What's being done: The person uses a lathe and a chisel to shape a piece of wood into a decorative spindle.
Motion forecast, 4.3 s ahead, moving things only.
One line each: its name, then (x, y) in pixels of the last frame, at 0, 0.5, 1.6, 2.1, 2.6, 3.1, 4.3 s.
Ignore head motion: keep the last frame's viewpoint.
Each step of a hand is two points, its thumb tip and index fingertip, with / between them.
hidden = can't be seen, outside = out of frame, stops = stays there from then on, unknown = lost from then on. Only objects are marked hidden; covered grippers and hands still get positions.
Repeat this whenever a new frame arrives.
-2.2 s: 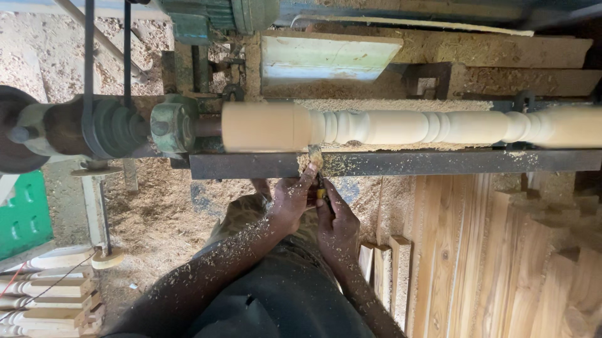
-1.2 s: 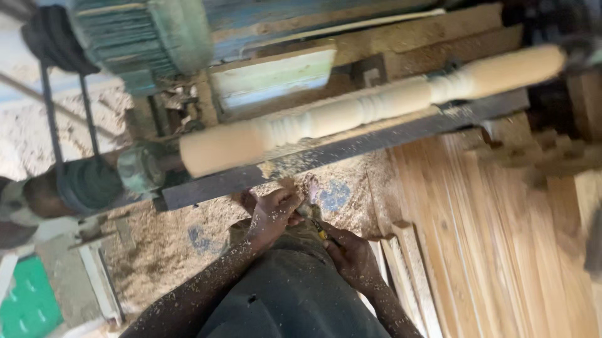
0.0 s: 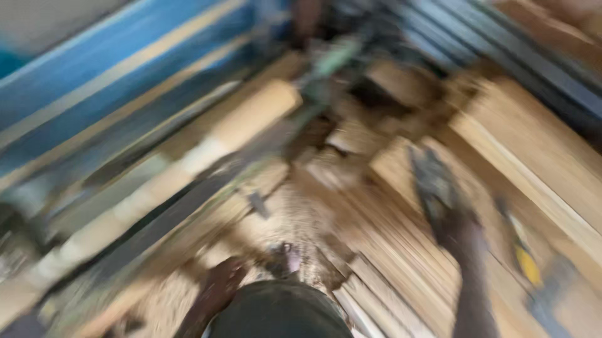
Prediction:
wide flat steel chisel: (433, 188) (302, 195) (107, 278) (115, 276) (110, 278) (107, 281) (127, 278)
left hand: (245, 268)/(243, 261) (199, 275)/(202, 268) (141, 271)/(157, 275) (156, 272)/(160, 274) (157, 274)/(166, 270) (147, 273)/(156, 274) (166, 285)/(161, 283)
right hand: (438, 220)/(444, 221) (319, 252)/(325, 243) (128, 313)/(139, 298) (123, 314)/(127, 328) (120, 318)/(123, 320) (111, 318)/(120, 315) (127, 319)/(141, 307)

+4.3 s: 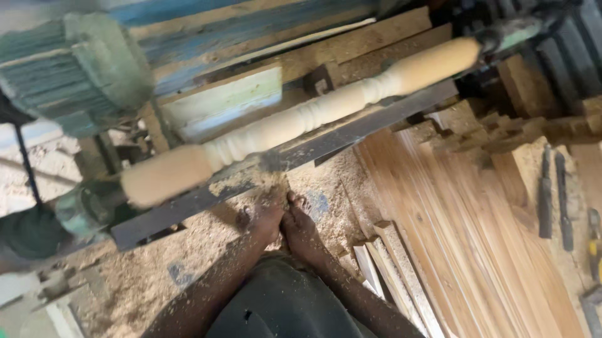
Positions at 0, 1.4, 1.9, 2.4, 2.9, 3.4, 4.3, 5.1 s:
wide flat steel chisel: (278, 180) (361, 171) (381, 136) (374, 138) (378, 137) (376, 139) (372, 139) (369, 143)
left hand: (283, 198)/(270, 196) (363, 181)/(360, 182) (383, 135)/(386, 141) (384, 148)/(372, 136) (371, 137)/(383, 147) (374, 140)/(388, 148) (366, 141)/(382, 155) (375, 152)/(370, 157)
right hand: (287, 214)/(285, 209) (519, 2)/outside (407, 163)/(401, 147) (401, 161)/(396, 139) (402, 162)/(396, 145) (399, 165)/(396, 142) (400, 163)/(396, 140) (394, 169)/(392, 149)

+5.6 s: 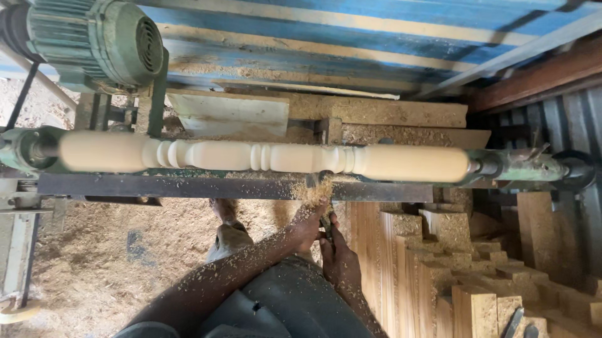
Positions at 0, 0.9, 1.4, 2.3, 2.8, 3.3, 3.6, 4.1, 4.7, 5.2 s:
wide flat steel chisel: (324, 202) (323, 207) (319, 210) (319, 210) (317, 207) (319, 207) (318, 209) (324, 207) (307, 205) (327, 202)
left hand: (327, 197)/(336, 217) (323, 203)/(324, 210) (319, 200)/(322, 206) (321, 199)/(323, 212) (321, 198)/(323, 207) (322, 197)/(325, 205) (320, 197)/(323, 210) (325, 197)/(328, 213) (309, 219)/(315, 223) (318, 191)/(335, 199)
right hand: (323, 239)/(336, 215) (323, 240)/(336, 217) (319, 241)/(331, 218) (318, 242)/(328, 222) (317, 241)/(330, 219) (319, 239)/(331, 218) (317, 242)/(331, 219) (323, 240)/(336, 218) (329, 246)/(331, 224) (330, 231)/(326, 229)

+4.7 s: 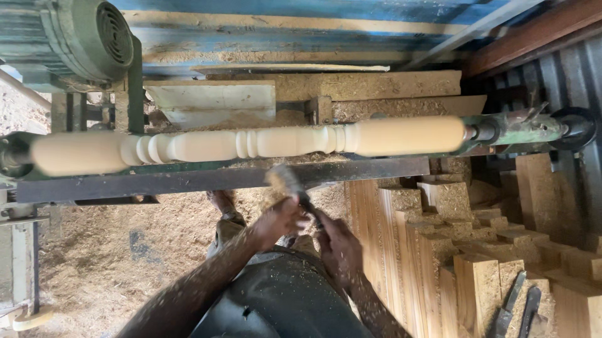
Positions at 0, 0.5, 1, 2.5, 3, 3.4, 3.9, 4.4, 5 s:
wide flat steel chisel: (296, 191) (317, 186) (311, 187) (314, 188) (314, 189) (314, 189) (314, 188) (313, 187) (308, 191)
left hand: (300, 205)/(308, 208) (306, 175)/(325, 182) (304, 176)/(316, 188) (308, 175)/(317, 185) (306, 174)/(317, 189) (305, 174)/(315, 188) (304, 174)/(314, 185) (305, 174)/(315, 186) (300, 176)/(313, 195)
right hand: (323, 230)/(323, 208) (322, 215)/(318, 213) (313, 216)/(320, 200) (316, 215)/(317, 205) (317, 217)/(319, 203) (316, 218)/(320, 203) (316, 217)/(317, 204) (317, 220)/(318, 205) (308, 222)/(310, 210)

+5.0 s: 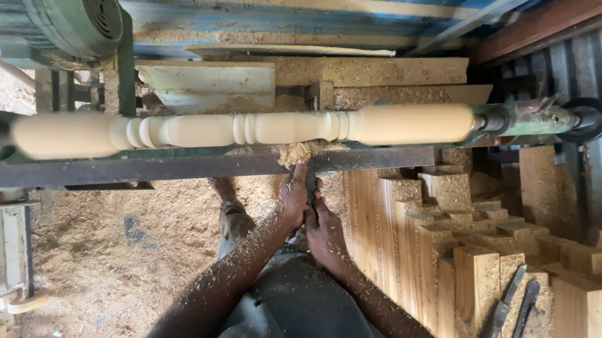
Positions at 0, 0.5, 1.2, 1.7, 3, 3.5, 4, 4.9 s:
right hand: (309, 208)/(311, 195) (308, 206)/(312, 192) (311, 209)/(312, 194) (312, 210)/(314, 197) (311, 210)/(318, 187) (312, 210)/(320, 189) (310, 207)/(320, 183) (308, 208)/(316, 189)

